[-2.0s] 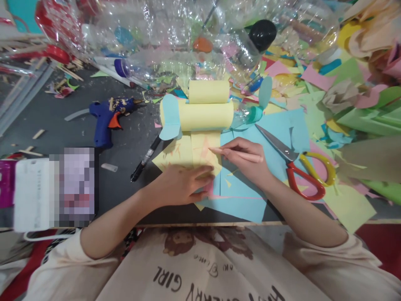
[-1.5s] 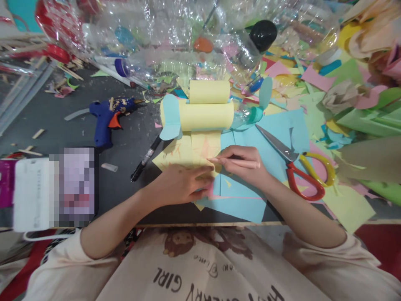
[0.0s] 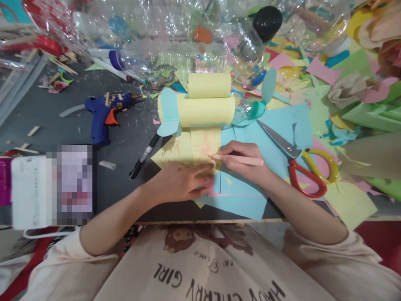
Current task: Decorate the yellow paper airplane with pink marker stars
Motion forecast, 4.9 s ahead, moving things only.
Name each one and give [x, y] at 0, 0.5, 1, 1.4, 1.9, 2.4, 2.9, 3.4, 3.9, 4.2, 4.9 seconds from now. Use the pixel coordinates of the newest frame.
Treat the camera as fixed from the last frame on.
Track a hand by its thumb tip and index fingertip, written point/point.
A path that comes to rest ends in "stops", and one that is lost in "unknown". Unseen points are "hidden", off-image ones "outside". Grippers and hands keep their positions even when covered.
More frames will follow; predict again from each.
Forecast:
right hand: [215, 157]/[220, 163] [217, 151]/[221, 158] [221, 150]/[223, 154] [218, 156]/[219, 163] [222, 149]/[223, 156] [219, 156]/[223, 164] [221, 152]/[221, 158] [222, 152]/[222, 158] [220, 150]/[224, 156] [218, 155]/[223, 161] [217, 154]/[226, 161]

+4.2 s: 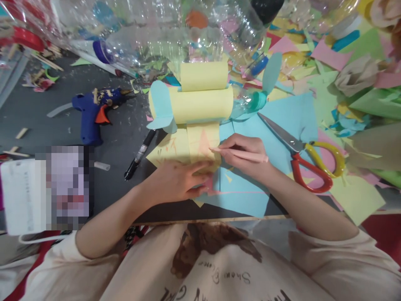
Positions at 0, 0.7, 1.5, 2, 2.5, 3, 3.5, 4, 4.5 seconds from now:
pink marker: [242, 155] [243, 154] [246, 153] [245, 152] [241, 153] [228, 133] [237, 122] [234, 149] [239, 147]
yellow paper-covered bottle airplane: [202, 106] [202, 106] [202, 106] [202, 106] [202, 106] [202, 104] [202, 96] [200, 96] [203, 100]
left hand: [206, 184]/[207, 177] [205, 185]/[205, 180] [206, 186]/[209, 179] [208, 187]/[208, 179] [208, 189]/[207, 181] [208, 187]/[206, 181] [208, 186]/[210, 171] [204, 175]/[205, 169] [195, 157]/[194, 159]
right hand: [217, 151]/[222, 158] [215, 151]/[225, 158] [217, 148]/[229, 157] [219, 145]/[224, 153] [222, 154]/[211, 146] [237, 119]/[198, 122] [245, 105]/[208, 122] [216, 147]/[212, 145] [218, 145]/[219, 144]

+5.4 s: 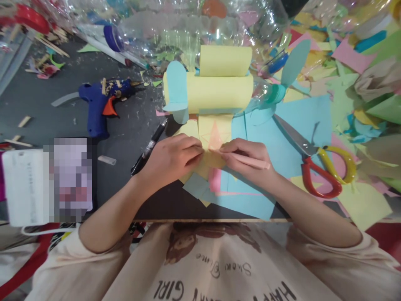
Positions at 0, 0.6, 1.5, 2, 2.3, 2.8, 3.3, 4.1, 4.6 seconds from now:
pink marker: [244, 159] [242, 167] [243, 158] [242, 167] [249, 155] [245, 156] [243, 165] [245, 160] [247, 156]
right hand: [222, 155]/[223, 162] [220, 163]/[223, 172] [222, 154]/[224, 159] [224, 162]/[223, 172] [227, 149]/[228, 156] [225, 150]/[221, 156] [223, 160]/[223, 172] [222, 155]/[224, 166] [228, 150]/[224, 156]

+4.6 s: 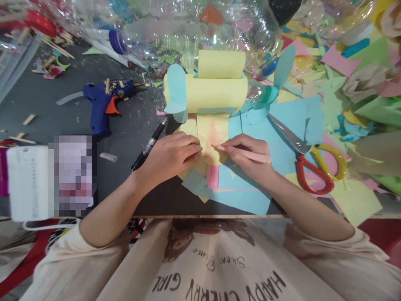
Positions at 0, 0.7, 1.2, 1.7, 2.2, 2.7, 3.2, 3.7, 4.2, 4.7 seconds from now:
pink marker: [243, 153] [245, 152] [245, 153] [244, 154] [246, 154] [259, 136] [253, 137] [246, 139] stops
left hand: [199, 150]/[199, 155] [198, 150]/[198, 154] [198, 151]/[199, 154] [198, 151]/[199, 154] [199, 150]/[199, 153] [215, 174]/[217, 168] [212, 175]/[214, 168] stops
right hand: [225, 147]/[221, 154] [224, 146]/[224, 154] [223, 148]/[225, 157] [222, 149]/[225, 159] [223, 149]/[228, 160] [245, 124]/[241, 134] [221, 137]/[232, 141] [220, 138]/[234, 147] stops

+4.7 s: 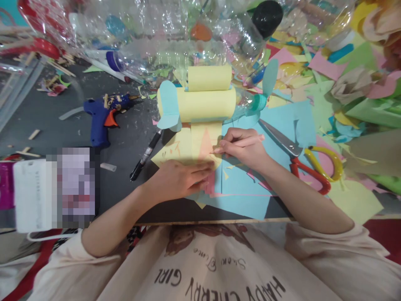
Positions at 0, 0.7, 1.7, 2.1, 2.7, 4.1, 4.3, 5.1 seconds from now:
pink marker: [240, 144] [240, 144] [241, 146] [242, 142] [247, 141] [244, 143] [243, 145] [253, 135]
right hand: [215, 142]/[230, 152] [216, 142]/[229, 151] [224, 148]/[237, 154] [223, 141]/[233, 150] [226, 140]/[237, 149] [223, 141]/[235, 150] [224, 147]/[235, 155] [238, 120]/[233, 133]

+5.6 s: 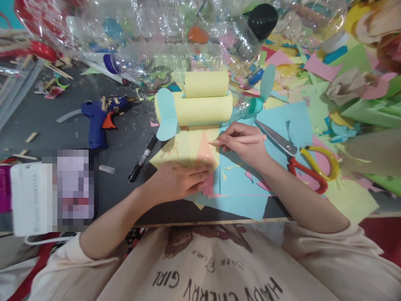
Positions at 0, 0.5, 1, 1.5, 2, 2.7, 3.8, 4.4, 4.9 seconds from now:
pink marker: [240, 140] [241, 141] [240, 140] [243, 138] [242, 140] [243, 140] [246, 138] [249, 136] [246, 137]
right hand: [217, 135]/[225, 145] [217, 142]/[228, 150] [218, 137]/[227, 147] [222, 135]/[228, 145] [220, 140]/[229, 150] [222, 140]/[230, 149] [225, 134]/[231, 145] [230, 132]/[235, 142] [225, 137]/[232, 147]

